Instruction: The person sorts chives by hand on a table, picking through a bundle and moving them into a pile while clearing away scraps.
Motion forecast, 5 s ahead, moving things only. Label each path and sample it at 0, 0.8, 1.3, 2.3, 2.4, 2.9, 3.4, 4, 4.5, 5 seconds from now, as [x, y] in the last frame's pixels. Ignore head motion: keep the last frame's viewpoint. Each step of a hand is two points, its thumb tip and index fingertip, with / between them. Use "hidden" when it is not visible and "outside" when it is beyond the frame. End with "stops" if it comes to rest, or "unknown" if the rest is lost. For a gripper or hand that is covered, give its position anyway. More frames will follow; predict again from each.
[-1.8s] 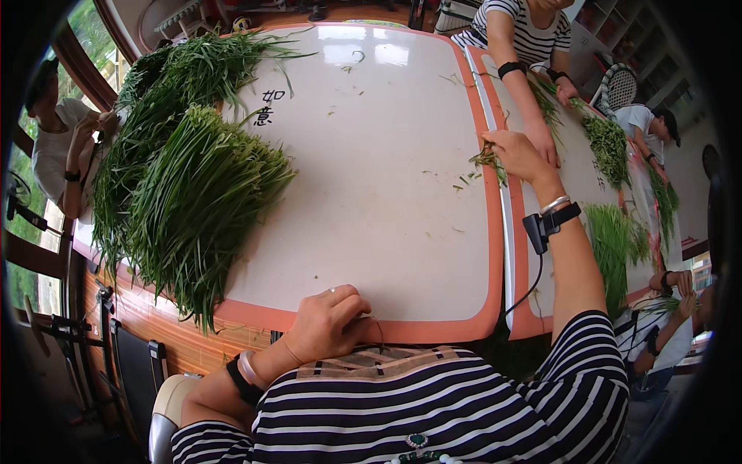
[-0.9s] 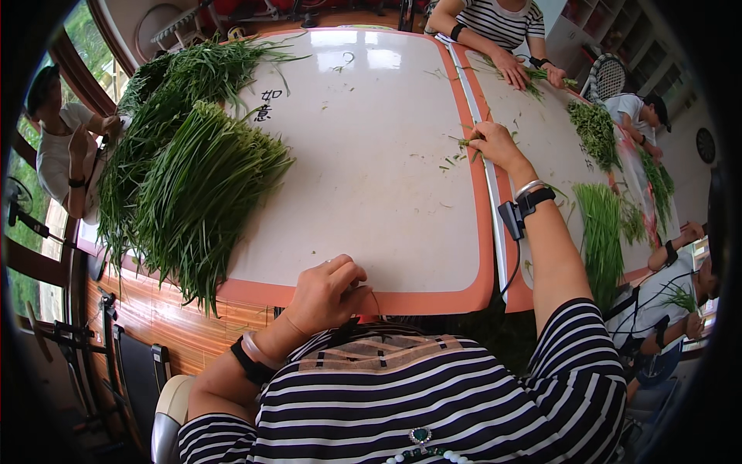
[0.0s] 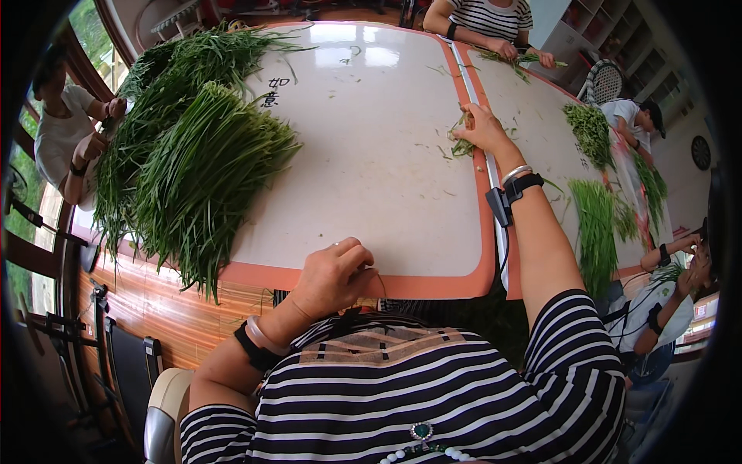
handful of chive scraps: [463, 142] [457, 145] [469, 160] [468, 215] [490, 236] [540, 385] outside hidden hidden hidden
left hand: [372, 270]/[367, 264] [371, 270]/[366, 264] [370, 268]/[365, 263] [372, 266]/[366, 261] [372, 267]/[366, 262] [383, 279]/[384, 279] [396, 271]/[396, 272] [400, 279]/[403, 279] [362, 280]/[361, 276] [322, 266]/[319, 262]
right hand: [455, 133]/[465, 112] [455, 138]/[452, 128] [470, 185]/[477, 142] [472, 217]/[475, 213] [485, 237]/[487, 235] [543, 387]/[542, 388] outside outside [470, 461]/outside [458, 271]/[463, 268]

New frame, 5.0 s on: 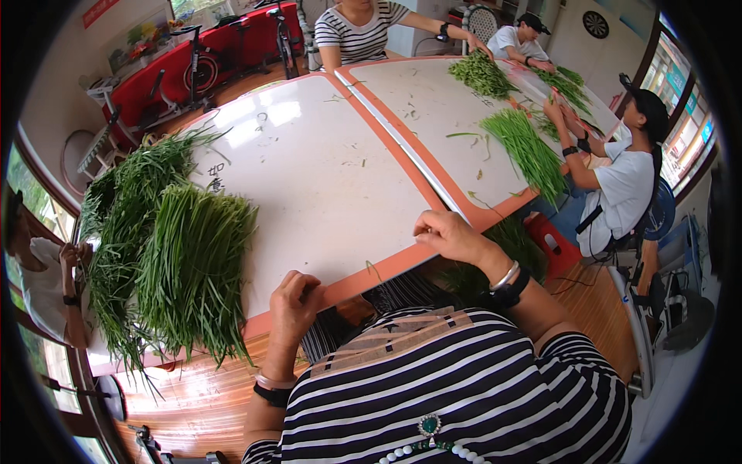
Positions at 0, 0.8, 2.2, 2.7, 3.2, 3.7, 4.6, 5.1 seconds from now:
large bundle of aligned chives: [195, 261] [195, 261] [195, 261] [206, 249] [201, 259] [203, 253] [234, 244] [257, 228]
left hand: [318, 288]/[315, 285] [285, 263]/[247, 230] [165, 198]/[150, 202] [169, 197]/[169, 219] [182, 197]/[176, 217] [179, 194]/[174, 214] [217, 177]/[211, 206] [203, 182]/[203, 195]
right hand: [423, 236]/[426, 232] [393, 233]/[391, 230] [394, 233]/[391, 232] [389, 229]/[388, 228] [384, 230]/[384, 229] [310, 264]/[302, 256] [268, 226]/[265, 226] [314, 203]/[312, 197]

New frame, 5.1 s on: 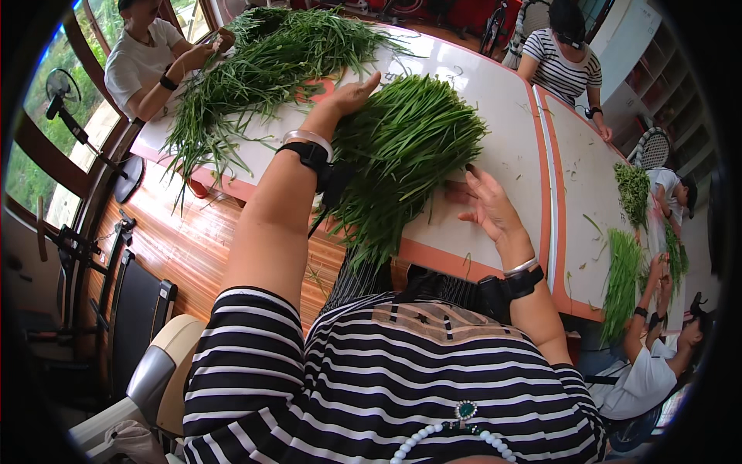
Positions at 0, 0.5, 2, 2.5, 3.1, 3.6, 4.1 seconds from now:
left hand: [381, 78]/[366, 88] [373, 121]/[377, 117] [366, 125]/[369, 116] [366, 130]/[372, 121] [433, 193]/[443, 182] [463, 216]/[467, 211] [488, 233]/[486, 231]
right hand: [470, 174]/[464, 166] [485, 216]/[480, 209] [484, 220]/[479, 213] [486, 222]/[479, 215] [485, 222]/[479, 216] [481, 222]/[480, 205] [487, 234]/[492, 222]

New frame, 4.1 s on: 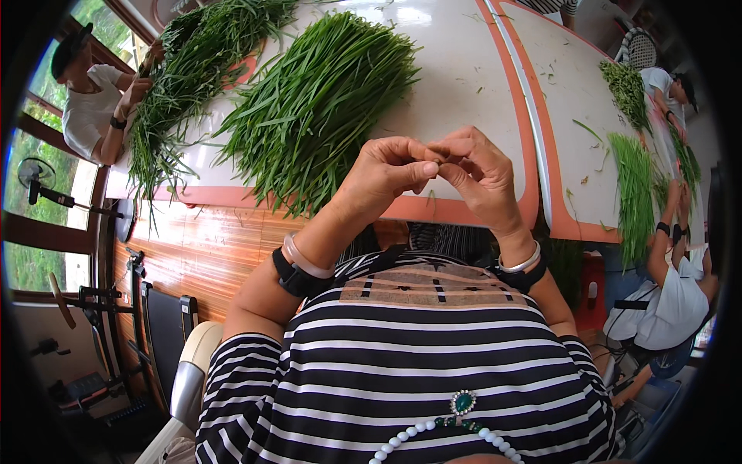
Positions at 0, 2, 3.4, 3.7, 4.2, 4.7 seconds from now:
left hand: [434, 165]/[435, 162] [331, 185]/[322, 176] [400, 203]/[416, 211] [410, 205]/[428, 214] [403, 208]/[407, 207] [346, 162]/[366, 125]
right hand: [433, 167]/[434, 150] [400, 207]/[400, 208] [423, 237]/[430, 224] [426, 246]/[436, 232] [478, 222]/[476, 217] [460, 208]/[461, 204]

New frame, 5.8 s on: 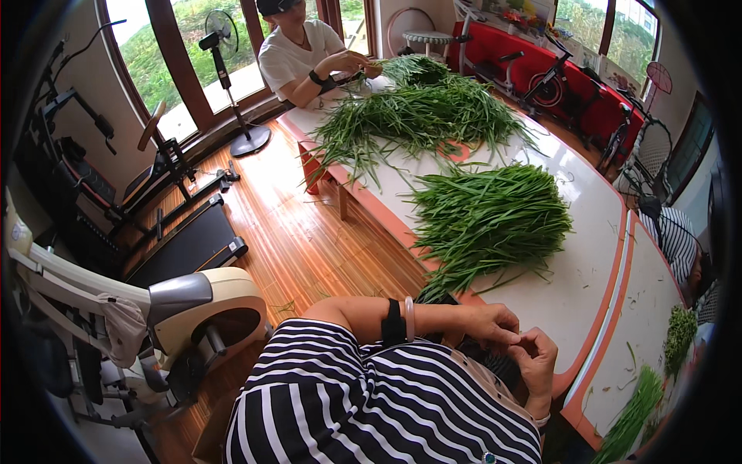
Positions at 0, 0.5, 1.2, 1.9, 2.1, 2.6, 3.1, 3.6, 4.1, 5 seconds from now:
left hand: [519, 339]/[512, 345] [501, 338]/[501, 338] [452, 312]/[445, 326] [386, 288]/[394, 287] [348, 325]/[351, 325] [343, 307]/[343, 309] [308, 307]/[309, 304] [313, 298]/[310, 294] [440, 276]/[450, 265] [523, 282]/[534, 271]
right hand: [510, 344]/[519, 341] [494, 349]/[508, 341] [520, 340]/[522, 339] [518, 324]/[516, 324] [516, 318]/[513, 317] [510, 328]/[510, 326] [525, 318]/[520, 324] [558, 318]/[546, 339] [521, 317]/[518, 317] [536, 328]/[535, 328]

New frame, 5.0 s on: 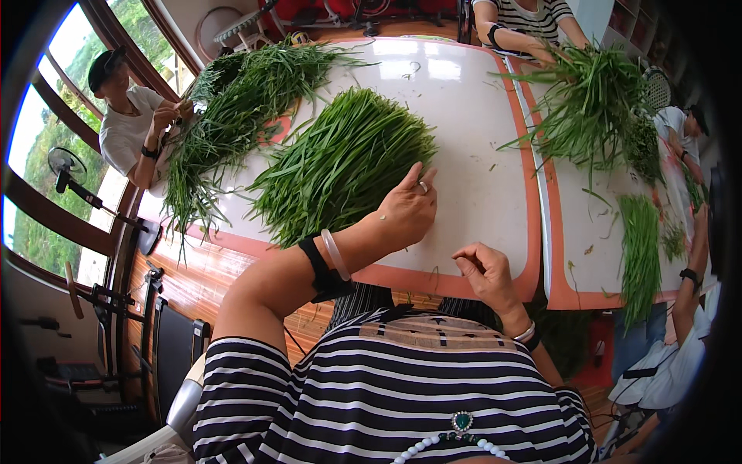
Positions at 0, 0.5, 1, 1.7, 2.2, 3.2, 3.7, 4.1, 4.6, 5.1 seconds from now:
large bundle of aligned chives: [342, 162] [342, 162] [342, 162] [342, 162] [342, 162] [342, 162] [355, 173] [345, 167] [309, 164] [311, 166]
left hand: [421, 213]/[427, 194] [433, 221]/[439, 210] [268, 189]/[265, 186] [285, 179]/[284, 178] [278, 184]/[278, 186] [237, 264]/[236, 253] [315, 112]/[312, 118] [316, 120]/[321, 129] [284, 133]/[288, 142] [291, 129]/[278, 107]
right hand: [459, 258]/[459, 257] [465, 257]/[465, 256] [457, 241]/[455, 239] [324, 194]/[316, 189] [287, 182]/[288, 180] [420, 212]/[420, 203] [415, 189]/[419, 181] [375, 164]/[380, 164] [334, 162]/[342, 152] [358, 171]/[365, 159]

